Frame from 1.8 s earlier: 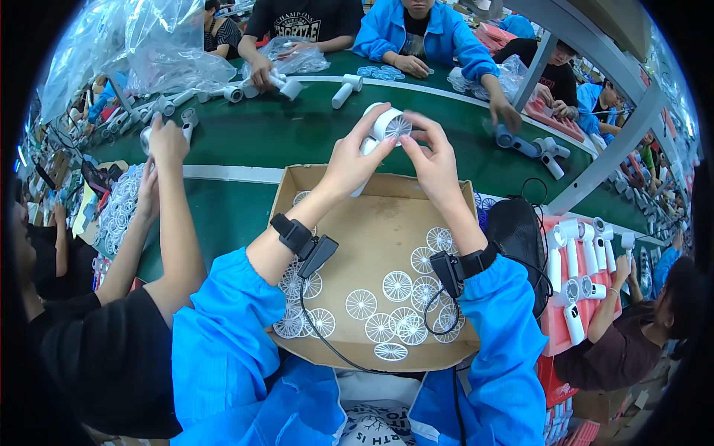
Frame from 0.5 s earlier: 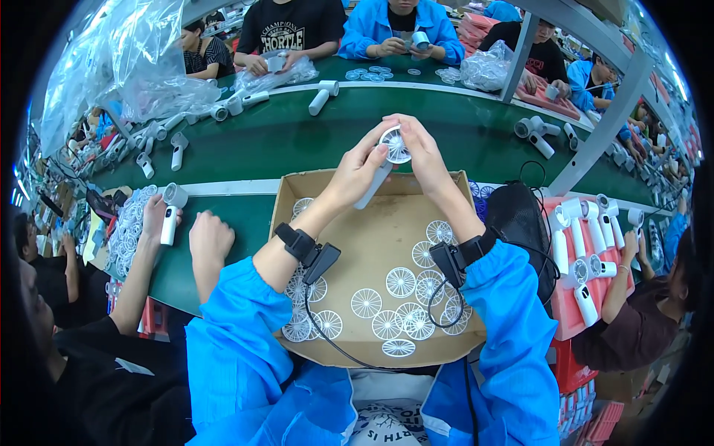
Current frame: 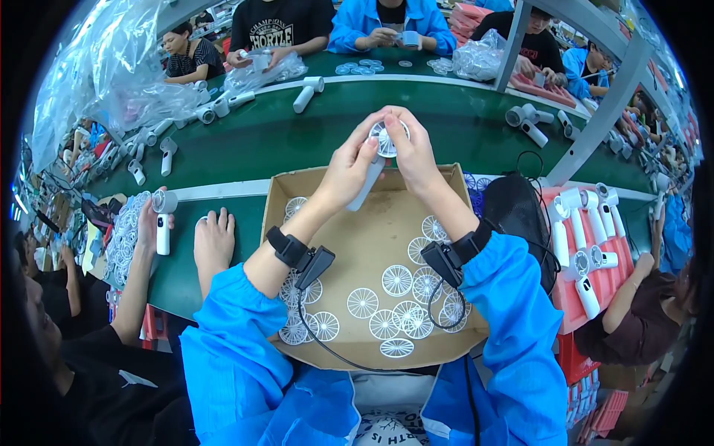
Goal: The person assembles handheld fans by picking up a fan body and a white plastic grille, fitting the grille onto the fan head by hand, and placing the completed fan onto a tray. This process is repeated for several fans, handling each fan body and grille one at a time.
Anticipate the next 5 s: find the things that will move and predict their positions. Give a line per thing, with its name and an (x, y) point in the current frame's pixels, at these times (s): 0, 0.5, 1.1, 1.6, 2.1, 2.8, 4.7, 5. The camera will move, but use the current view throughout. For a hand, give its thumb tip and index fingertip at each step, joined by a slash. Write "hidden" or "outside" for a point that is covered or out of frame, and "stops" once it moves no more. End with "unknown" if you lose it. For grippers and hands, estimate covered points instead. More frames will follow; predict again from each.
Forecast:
white handheld fan: (375, 163) (363, 167) (360, 162) (296, 140) stops
white handheld fan: (527, 125) (527, 125) (527, 125) (501, 117) (518, 132) (312, 145) (329, 142) (336, 128)
round white plastic grille: (388, 137) (375, 133) (355, 129) hidden hidden hidden hidden hidden
left hand: (376, 138)/(384, 115) (360, 131)/(375, 125) (356, 135)/(357, 129) (377, 175)/(383, 169) (379, 180)/(387, 178) (356, 133)/(352, 129) (347, 125)/(329, 100) (366, 132)/(313, 81)
right hand: (391, 120)/(377, 119) (388, 124)/(374, 121) (368, 138)/(370, 133) (484, 111)/(483, 112) (520, 130)/(519, 126) (319, 287)/(308, 252) (381, 134)/(377, 129) (387, 128)/(387, 118)

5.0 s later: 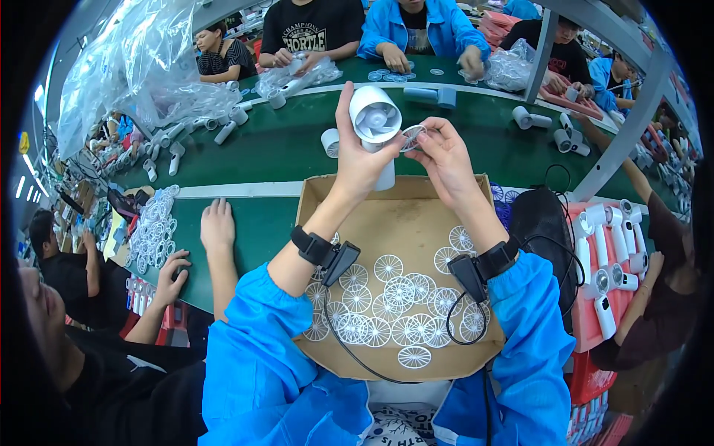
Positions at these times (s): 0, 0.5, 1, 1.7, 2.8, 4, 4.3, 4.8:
white handheld fan: (378, 134) (371, 138) (375, 150) (391, 164) (390, 169) (375, 137) (370, 142) (392, 162)
round white plastic grille: (412, 138) (404, 136) (401, 148) (402, 138) (403, 138) (413, 132) (403, 128) (405, 135)
left hand: (400, 138)/(349, 84) (395, 136)/(345, 92) (391, 141)/(358, 112) (403, 160)/(385, 121) (402, 164)/(396, 123) (397, 140)/(349, 93) (393, 136)/(348, 96) (402, 155)/(386, 115)
right hand: (421, 134)/(421, 125) (409, 146)/(414, 126) (404, 165)/(400, 138) (404, 155)/(408, 131) (407, 154)/(405, 133) (415, 138)/(416, 123) (405, 148)/(408, 124) (403, 153)/(411, 130)

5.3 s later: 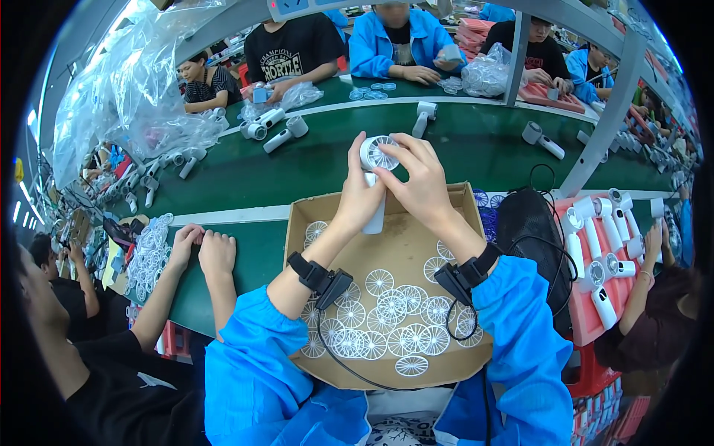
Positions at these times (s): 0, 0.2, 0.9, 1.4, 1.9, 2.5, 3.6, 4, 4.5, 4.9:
white handheld fan: (375, 181) (373, 180) (372, 170) (378, 183) (372, 185) (315, 150) (315, 150) (315, 150) hidden hidden
white handheld fan: (542, 138) (542, 138) (542, 138) (542, 138) (542, 138) (537, 138) (348, 171) (348, 173) (353, 167) (357, 158)
round white plastic grille: (384, 153) (383, 153) (384, 150) (384, 153) (376, 157) (345, 138) hidden hidden hidden hidden
round white plastic grille: hidden hidden hidden hidden hidden hidden (381, 283) (377, 279) (384, 174) (394, 156)
left hand: (383, 173)/(362, 135) (383, 174)/(362, 136) (381, 171)/(354, 129) (391, 172)/(377, 135) (385, 166)/(375, 136) (379, 196)/(370, 202) (365, 151)/(348, 142) (363, 155)/(348, 148) (366, 154)/(339, 130) (382, 161)/(340, 117)
right hand: (381, 172)/(386, 148) (381, 173)/(385, 149) (383, 172)/(381, 150) (383, 163)/(385, 134) (387, 153)/(381, 138) (518, 146)/(524, 145) (386, 293)/(367, 276) (381, 291)/(364, 271) (376, 190)/(374, 178) (390, 160)/(390, 146)

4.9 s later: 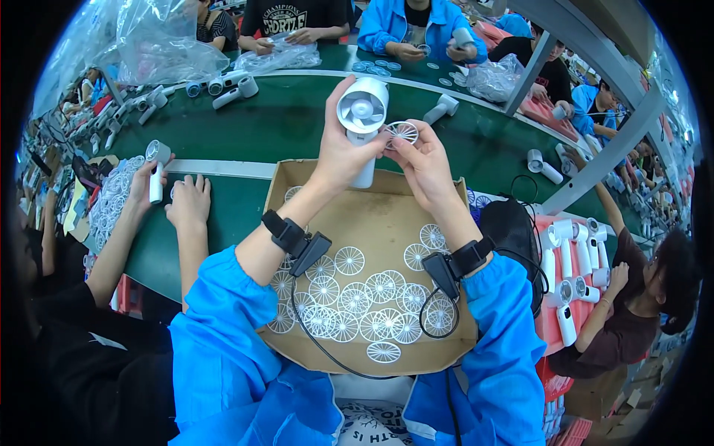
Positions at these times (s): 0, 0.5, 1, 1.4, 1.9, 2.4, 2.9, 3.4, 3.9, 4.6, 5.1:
white handheld fan: (361, 128) (359, 132) (375, 153) (379, 156) (377, 165) (388, 165) (281, 122) stops
white handheld fan: (542, 166) (542, 166) (542, 166) (542, 166) (542, 166) (542, 166) (542, 166) (496, 154) (311, 141) (278, 155) (309, 142)
left hand: (389, 137)/(355, 81) (382, 130)/(345, 85) (386, 148)/(370, 104) (388, 152)/(374, 106) (393, 160)/(383, 118) (398, 147)/(393, 116) (376, 159)/(377, 147) (382, 175)/(384, 173) (361, 120)/(342, 102) (362, 117)/(346, 100) (347, 120)/(335, 111)
right hand: (396, 138)/(397, 123) (394, 149)/(394, 120) (390, 148)/(394, 123) (390, 151)/(394, 127) (395, 150)/(394, 127) (404, 137)/(400, 118) (518, 136)/(518, 123) (516, 173)/(515, 159) (366, 216)/(350, 197) (361, 262)/(350, 241) (359, 255)/(360, 241)

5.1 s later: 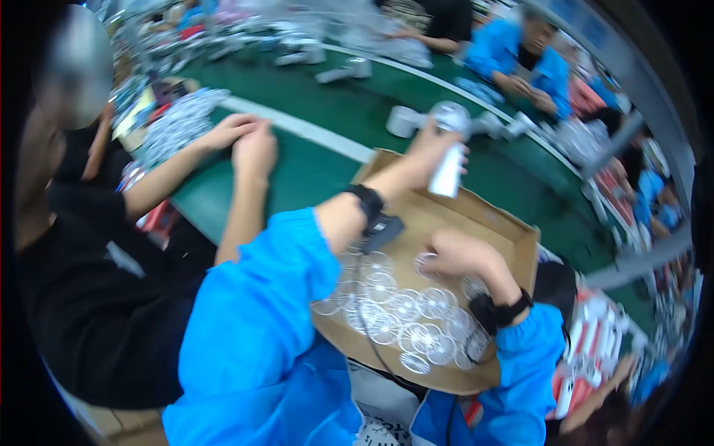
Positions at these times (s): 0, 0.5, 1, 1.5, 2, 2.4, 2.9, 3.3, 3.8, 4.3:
white handheld fan: (448, 148) (514, 159) (508, 156) (526, 185) (532, 187) (533, 194) (555, 205) (528, 190) (463, 123) (463, 123)
white handheld fan: hidden hidden (604, 236) (604, 236) (604, 236) (604, 236) (604, 236) (604, 236) (591, 227) (574, 217)
round white plastic grille: (427, 264) (507, 164) (496, 165) (504, 156) (506, 158) (506, 160) (506, 164) (484, 141) hidden hidden
left hand: (464, 138)/(453, 124) (498, 165)/(480, 106) (492, 159)/(479, 106) (492, 176)/(493, 133) (492, 176)/(496, 129) (494, 181)/(497, 140) (500, 166)/(505, 143) (486, 162)/(477, 134) (474, 202)/(480, 197) (473, 199)/(474, 200)
right hand: (428, 267)/(432, 254) (511, 166)/(509, 155) (509, 170)/(499, 155) (492, 172)/(505, 155) (492, 174)/(504, 156) (494, 173)/(503, 157) (509, 164)/(508, 148) (512, 159)/(504, 149) (596, 209)/(591, 208) (569, 221)/(582, 210)

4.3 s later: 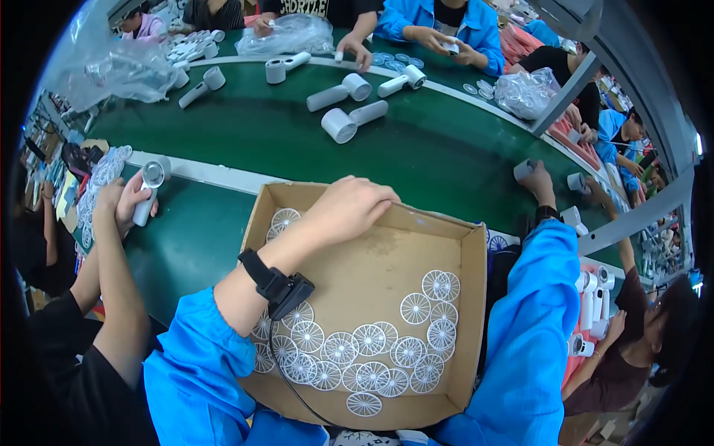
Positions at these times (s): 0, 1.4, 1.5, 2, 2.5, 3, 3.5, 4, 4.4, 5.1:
white handheld fan: (529, 175) (328, 164) (328, 165) (360, 188) (358, 193) (354, 193) (350, 189) (382, 203) (385, 207) (385, 213)
round white plastic grille: hidden (310, 316) (312, 315) (419, 168) (412, 161) (411, 158) (408, 166) (405, 147) (409, 149) (411, 148)
left hand: (390, 204)/(393, 202) (365, 134)/(329, 104) (366, 133)/(331, 103) (403, 165)/(368, 98) (401, 167)/(362, 88) (398, 161)/(357, 87) (392, 155)/(350, 90) (406, 168)/(382, 110) (410, 171)/(389, 113) (404, 171)/(398, 119)
right hand: (523, 181)/(537, 165) (316, 329)/(293, 308) (319, 325)/(297, 305) (426, 159)/(426, 135) (414, 162)/(407, 146) (416, 160)/(400, 147) (430, 162)/(404, 147) (398, 171)/(407, 145) (400, 170)/(407, 147) (409, 158)/(425, 121)

